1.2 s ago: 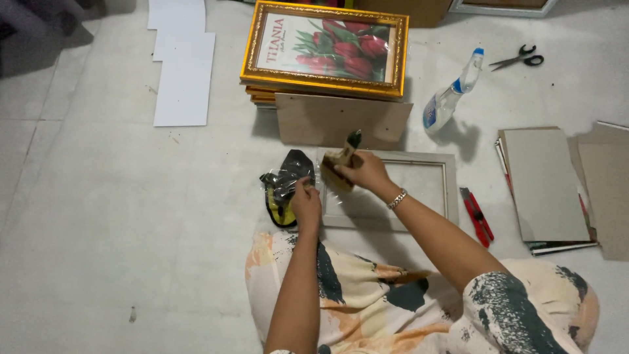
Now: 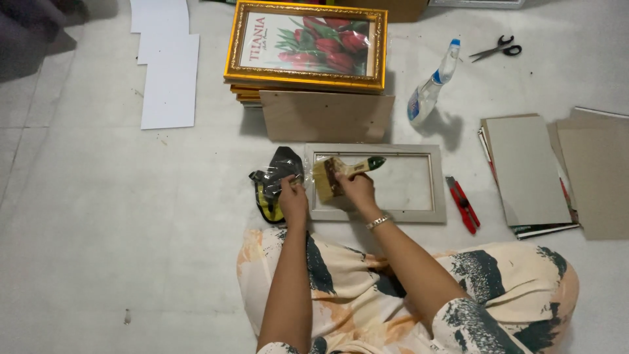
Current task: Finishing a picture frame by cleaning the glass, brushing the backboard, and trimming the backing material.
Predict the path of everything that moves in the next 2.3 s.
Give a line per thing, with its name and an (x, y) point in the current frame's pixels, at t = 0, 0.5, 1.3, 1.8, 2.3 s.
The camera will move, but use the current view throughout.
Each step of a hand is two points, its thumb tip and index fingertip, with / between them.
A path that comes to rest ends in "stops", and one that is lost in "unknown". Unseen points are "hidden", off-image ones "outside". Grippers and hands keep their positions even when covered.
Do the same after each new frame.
wide paintbrush with green-tipped wooden handle: (344, 173) (417, 177) (455, 172) (429, 165) (465, 122)
right hand: (336, 179)/(346, 186) (409, 179)/(412, 192) (443, 180)/(453, 188) (425, 173)/(434, 170) (466, 126)/(453, 110)

